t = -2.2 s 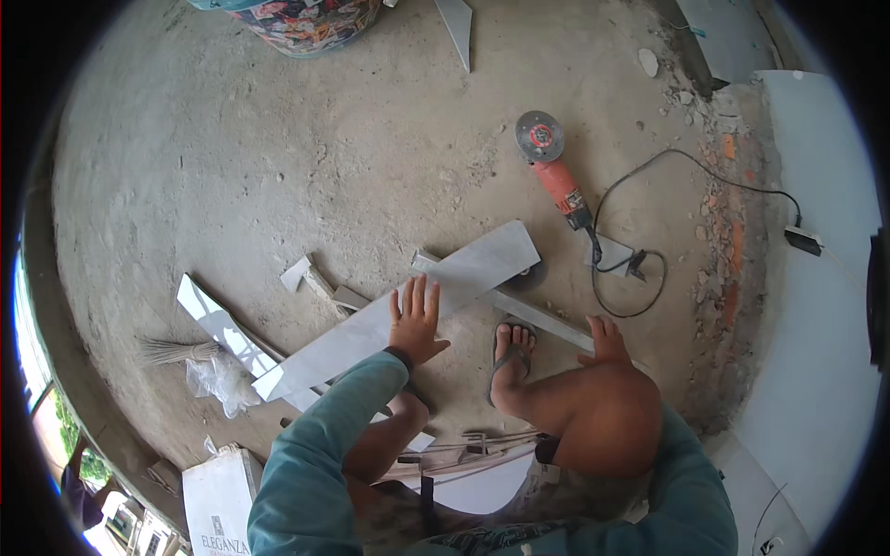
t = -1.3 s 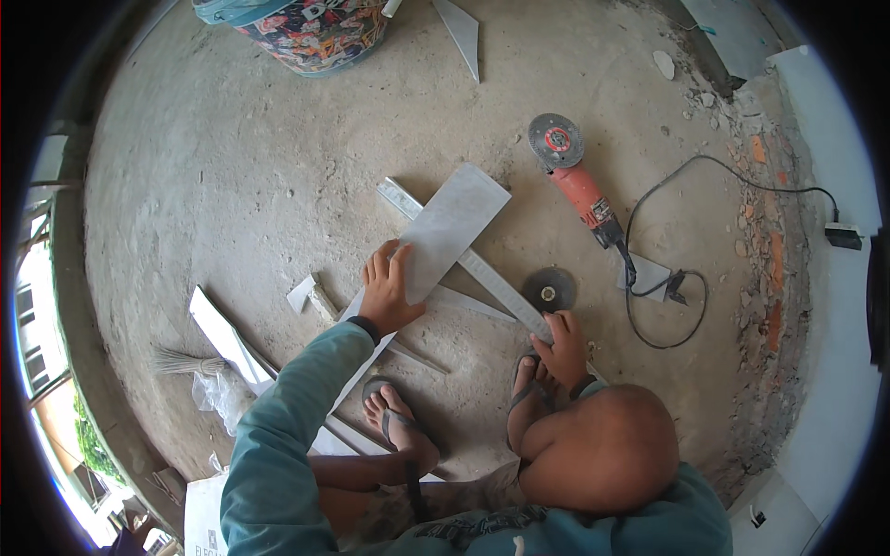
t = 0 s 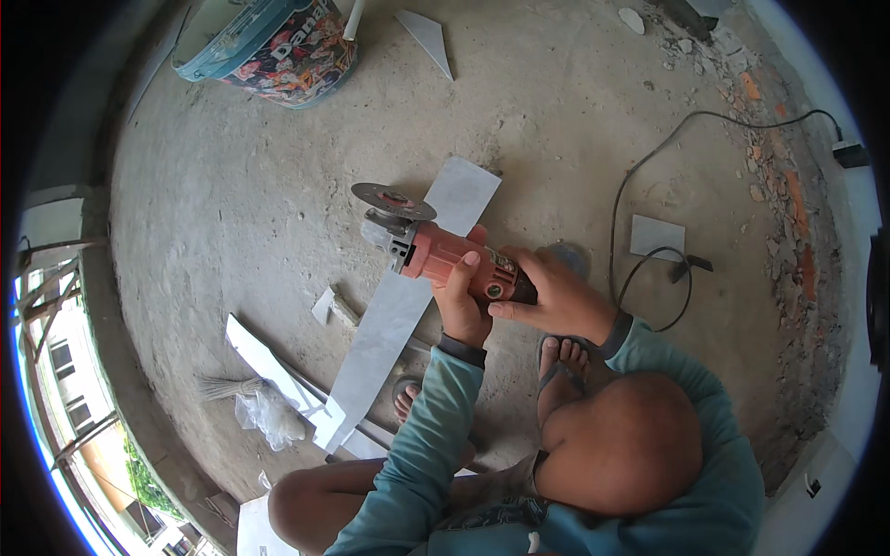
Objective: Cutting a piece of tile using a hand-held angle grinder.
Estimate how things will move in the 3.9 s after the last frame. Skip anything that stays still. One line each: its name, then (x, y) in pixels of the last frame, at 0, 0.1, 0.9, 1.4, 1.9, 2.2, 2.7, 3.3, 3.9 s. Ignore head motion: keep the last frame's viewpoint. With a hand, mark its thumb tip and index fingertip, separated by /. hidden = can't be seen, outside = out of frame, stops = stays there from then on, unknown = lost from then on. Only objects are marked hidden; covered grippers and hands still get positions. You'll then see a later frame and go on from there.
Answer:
red angle grinder: (438, 254) (426, 259) (437, 218) (464, 201) (461, 202) (462, 198) (465, 199) (467, 194) (464, 192)
left hand: (469, 257)/(461, 235) (457, 258)/(449, 240) (451, 227)/(456, 213) (449, 214)/(451, 206) (449, 222)/(447, 209) (448, 212)/(448, 201) (451, 212)/(453, 204) stops
right hand: (492, 313)/(505, 252) (492, 319)/(502, 272) (457, 286)/(467, 234) (488, 246)/(495, 222) (486, 244)/(492, 217) (489, 242)/(489, 214) (491, 239)/(491, 214) (493, 234)/(493, 211) (490, 231)/(497, 214)

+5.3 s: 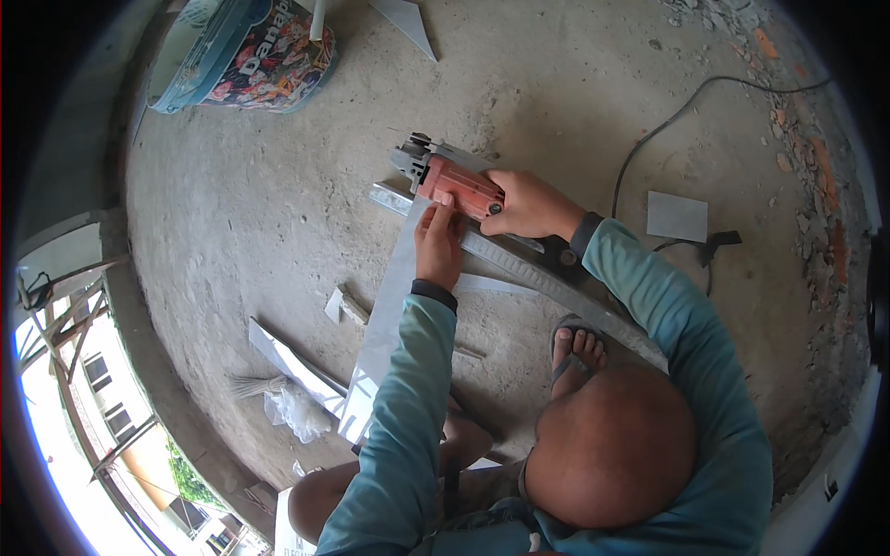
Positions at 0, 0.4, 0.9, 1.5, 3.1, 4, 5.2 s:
left hand: (444, 197)/(452, 196) (444, 196)/(452, 196) (445, 197)/(452, 196) (443, 208)/(449, 208) (441, 239)/(400, 224) stops

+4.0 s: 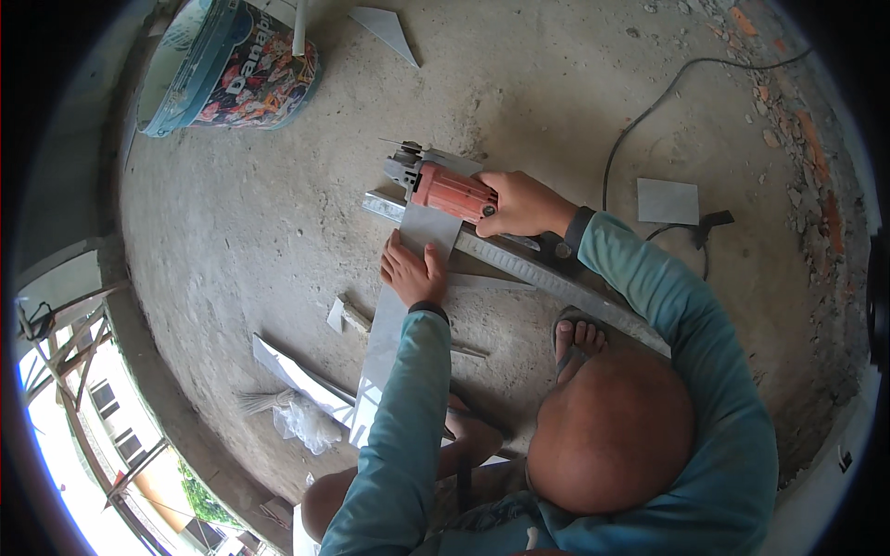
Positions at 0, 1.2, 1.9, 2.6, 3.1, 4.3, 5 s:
right hand: (484, 226)/(483, 199) (484, 225)/(489, 201) (492, 230)/(495, 205) (487, 224)/(488, 199) (488, 224)/(490, 200) (498, 234)/(500, 208) (499, 234)/(503, 210)

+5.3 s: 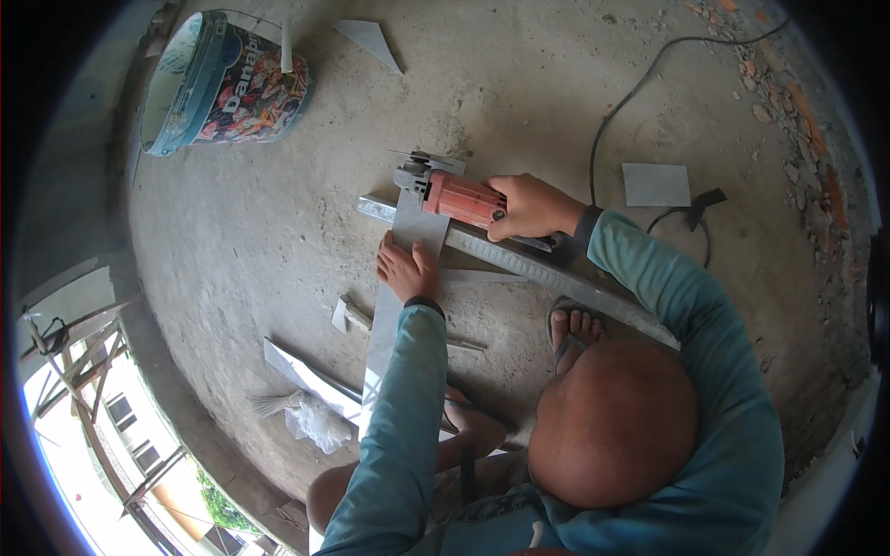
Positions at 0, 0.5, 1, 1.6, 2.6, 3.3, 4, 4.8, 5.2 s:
red angle grinder: (456, 197) (454, 198) (456, 197) (456, 197) (564, 150) (468, 185) (456, 203) (460, 194) (463, 195)
right hand: (495, 230)/(495, 206) (496, 230)/(493, 203) (499, 231)/(492, 200) (495, 228)/(492, 202) (585, 200)/(577, 172) (507, 224)/(491, 188) (492, 240)/(501, 205) (494, 229)/(500, 199) (497, 229)/(503, 201)

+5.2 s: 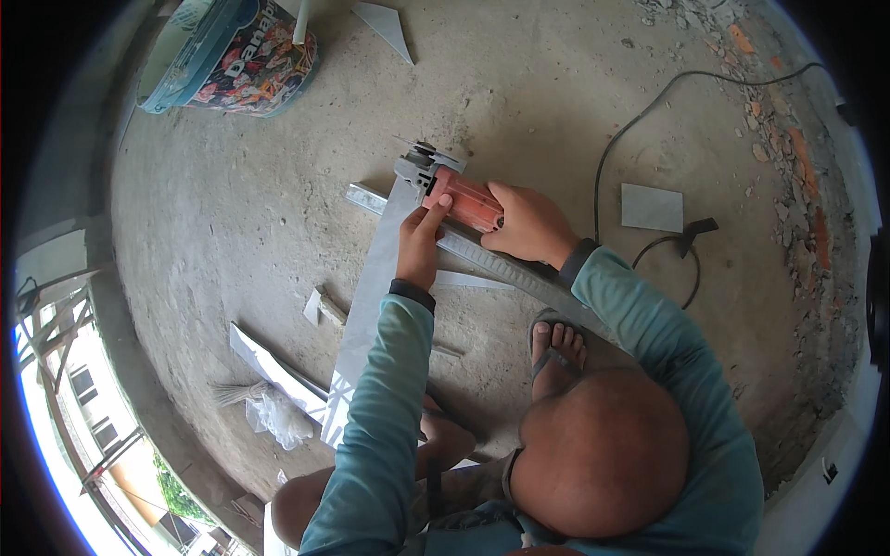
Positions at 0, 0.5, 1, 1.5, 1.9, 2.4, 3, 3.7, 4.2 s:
left hand: (442, 196)/(452, 207) (438, 196)/(451, 204) (436, 194)/(448, 202) (418, 221)/(389, 221) (423, 242)/(367, 233) stops
right hand: (489, 233)/(499, 205) (488, 233)/(497, 205) (489, 231)/(498, 203) (490, 233)/(499, 205) (487, 233)/(497, 203) (488, 234)/(498, 205) (493, 237)/(500, 207) (500, 242)/(506, 211) (506, 246)/(512, 214)

